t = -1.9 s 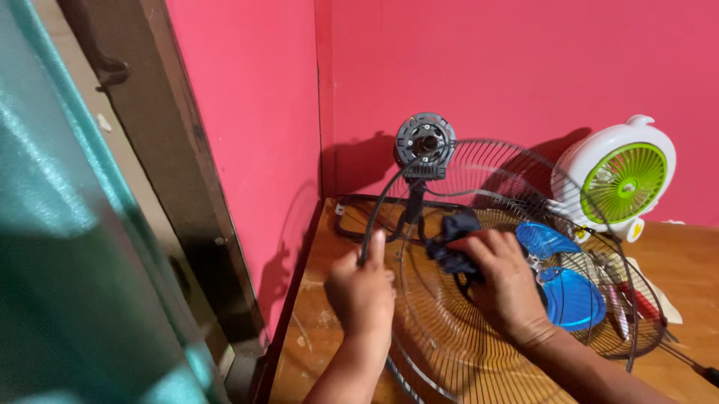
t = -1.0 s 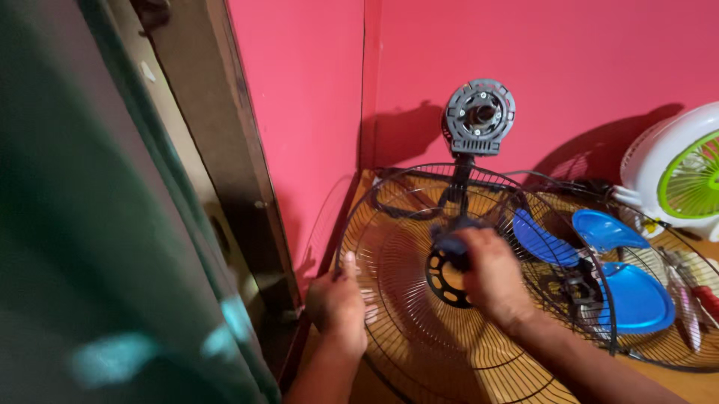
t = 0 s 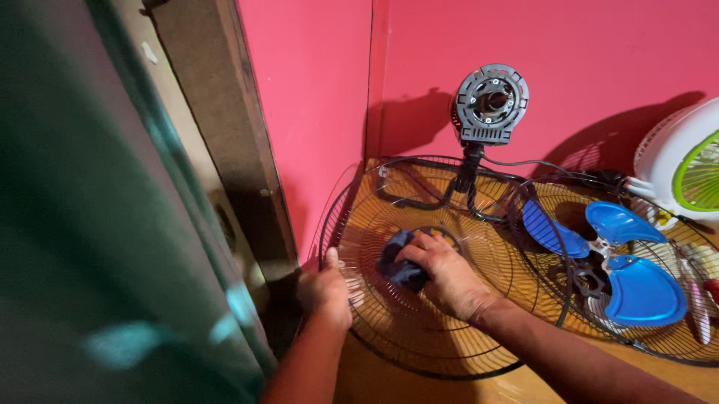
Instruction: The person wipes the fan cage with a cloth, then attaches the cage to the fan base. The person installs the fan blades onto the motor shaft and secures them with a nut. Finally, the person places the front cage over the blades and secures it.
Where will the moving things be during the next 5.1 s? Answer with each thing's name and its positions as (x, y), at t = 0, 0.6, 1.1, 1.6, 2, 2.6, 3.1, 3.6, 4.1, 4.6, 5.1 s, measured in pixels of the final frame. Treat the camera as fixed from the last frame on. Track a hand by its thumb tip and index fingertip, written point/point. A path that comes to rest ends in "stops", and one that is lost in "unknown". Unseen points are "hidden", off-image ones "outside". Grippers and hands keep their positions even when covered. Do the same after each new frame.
black wire rear fan cage: (444, 264) (464, 265) (456, 263) (458, 263) (454, 263) (544, 194) (615, 181) (631, 176) (640, 166) (626, 151) (587, 98)
dark navy cloth: (400, 260) (422, 259) (413, 259) (413, 242) (412, 290) (423, 191) (493, 147) (508, 163) (527, 127) (527, 118) (605, 156)
left hand: (332, 251)/(321, 274) (354, 258)/(351, 279) (349, 261)/(345, 280) (349, 257)/(347, 268) (348, 257)/(349, 275) (414, 127)/(399, 164) (496, 94)/(472, 139) (505, 93)/(481, 140) (515, 88)/(493, 133) (514, 82)/(491, 126) (463, 68)/(458, 116)
right hand: (432, 284)/(400, 261) (449, 279)/(423, 261) (444, 288)/(415, 263) (440, 257)/(419, 239) (448, 308)/(419, 284) (439, 216)/(421, 186) (493, 188)/(482, 154) (519, 205)/(505, 169) (525, 177)/(519, 139) (518, 166)/(519, 125) (600, 187)/(613, 150)

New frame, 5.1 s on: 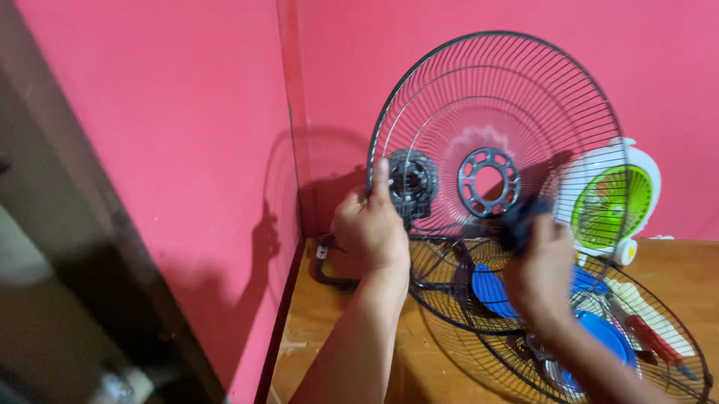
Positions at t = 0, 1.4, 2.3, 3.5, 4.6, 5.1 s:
black wire rear fan cage: (494, 182) (484, 152) (475, 151) (580, 216) (403, 252) (391, 246)
dark navy cloth: (522, 222) (479, 287) (463, 273) outside (500, 147) (474, 174)
left hand: (381, 159)/(385, 200) (376, 128)/(377, 177) (378, 122)/(376, 160) (569, 96)/(505, 162) (382, 135)/(355, 196) (383, 139)/(358, 169)
right hand: (524, 250)/(527, 217) (497, 318)/(480, 279) (471, 301)/(447, 267) (597, 108)/(619, 80) (484, 140)/(497, 144) (461, 175)/(474, 161)

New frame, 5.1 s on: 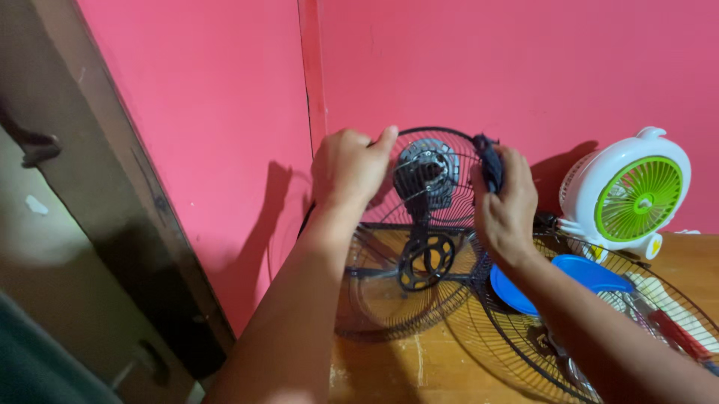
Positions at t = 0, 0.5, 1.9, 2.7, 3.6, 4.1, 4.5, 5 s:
dark navy cloth: (489, 164) (428, 288) (498, 190) (457, 185) (443, 220) (478, 249) (472, 244) (462, 244)
left hand: (395, 131)/(371, 161) (448, 141)/(411, 124) (429, 147)/(445, 146) (437, 162)/(449, 153) (438, 161)/(403, 120) (430, 154)/(398, 120) stops
right hand: (475, 166)/(488, 151) (450, 295)/(422, 253) (512, 172)/(496, 171) (475, 185)/(475, 162) (457, 248)/(439, 217) (473, 268)/(471, 243) (478, 266)/(470, 247) (469, 253)/(464, 226)

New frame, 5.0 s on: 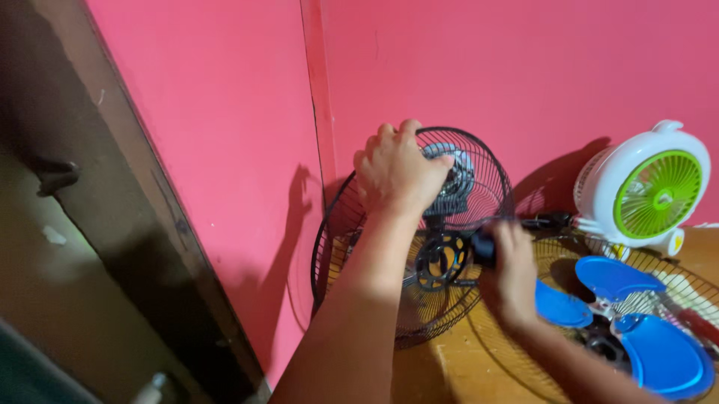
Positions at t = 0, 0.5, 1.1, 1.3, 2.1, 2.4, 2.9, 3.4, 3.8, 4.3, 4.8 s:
black wire rear fan cage: (418, 238) (415, 247) (417, 238) (422, 236) (425, 239) (428, 236) (439, 237) (434, 239) (430, 234) stops
dark navy cloth: (485, 247) (421, 256) (418, 274) (468, 302) (473, 212) (427, 333) (514, 121) (498, 146) (497, 153) (499, 154) (493, 166)
left hand: (451, 158)/(413, 124) (450, 162)/(415, 125) (447, 158)/(416, 123) (448, 153)/(414, 117) (459, 162)/(430, 127) (456, 163)/(428, 129) (479, 166)/(453, 123) (477, 165)/(454, 129) (458, 157)/(474, 131) (471, 161)/(455, 103) (471, 156)/(468, 137)
right hand: (493, 256)/(487, 229) (425, 262)/(419, 239) (434, 286)/(414, 264) (480, 306)/(460, 284) (474, 234)/(482, 209) (446, 330)/(420, 308) (524, 121)/(518, 93) (508, 165)/(510, 133) (504, 164)/(500, 144) (511, 152)/(518, 139) (471, 190)/(479, 170)

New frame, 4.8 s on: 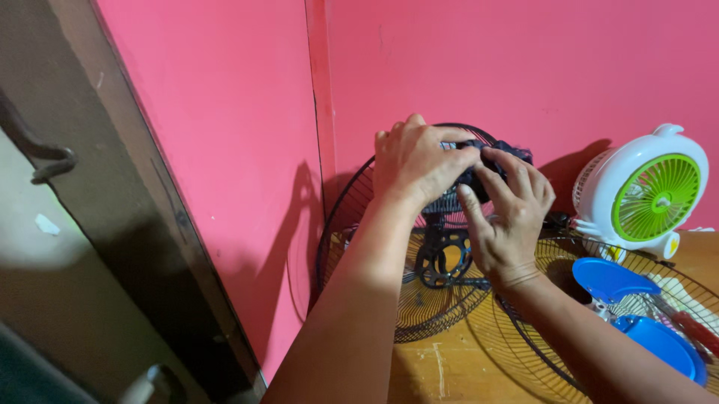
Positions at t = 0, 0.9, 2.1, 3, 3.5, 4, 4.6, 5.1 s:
black wire rear fan cage: (425, 233) (420, 232) (413, 250) (407, 235) (400, 234) (405, 231) (407, 238) (410, 240)
dark navy cloth: (490, 166) (471, 166) (475, 159) (492, 201) (490, 197) (458, 191) (437, 226) (475, 216)
left hand: (468, 156)/(466, 136) (458, 143)/(449, 148) (437, 149)/(427, 140) (434, 127)/(402, 126) (418, 124)/(391, 125) (434, 124)/(401, 126) (443, 131)/(412, 133) (439, 132)/(410, 132)
right hand: (467, 190)/(476, 170) (462, 141)/(479, 156) (486, 168)/(487, 139) (499, 225)/(502, 203) (490, 218)/(500, 196) (457, 207)/(469, 187) (430, 246)/(428, 230) (479, 239)/(489, 220)

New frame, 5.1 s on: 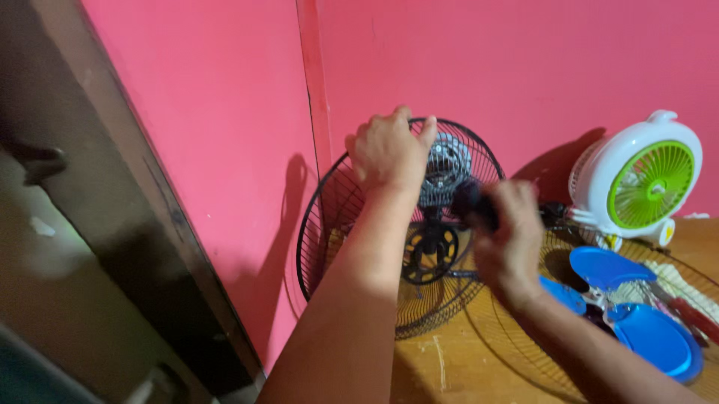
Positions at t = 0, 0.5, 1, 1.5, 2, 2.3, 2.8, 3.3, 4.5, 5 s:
dark navy cloth: (473, 204) (485, 206) (478, 205) (472, 187) (418, 301) (473, 172) (496, 179) (503, 187) (482, 244) (442, 234)
left hand: (434, 121)/(405, 122) (419, 116)/(393, 121) (423, 110)/(393, 115) (430, 114)/(401, 121) (429, 118)/(401, 126) (438, 118)/(409, 122) (429, 112)/(402, 119) (429, 114)/(400, 120) (405, 113)/(391, 138) (410, 111)/(403, 123)
right hand: (478, 227)/(487, 207) (488, 223)/(500, 205) (484, 228)/(489, 209) (474, 199)/(489, 180) (439, 310)/(417, 300) (482, 195)/(485, 177) (492, 199)/(505, 183) (498, 201)/(512, 186) (490, 254)/(478, 231) (460, 247)/(437, 224)

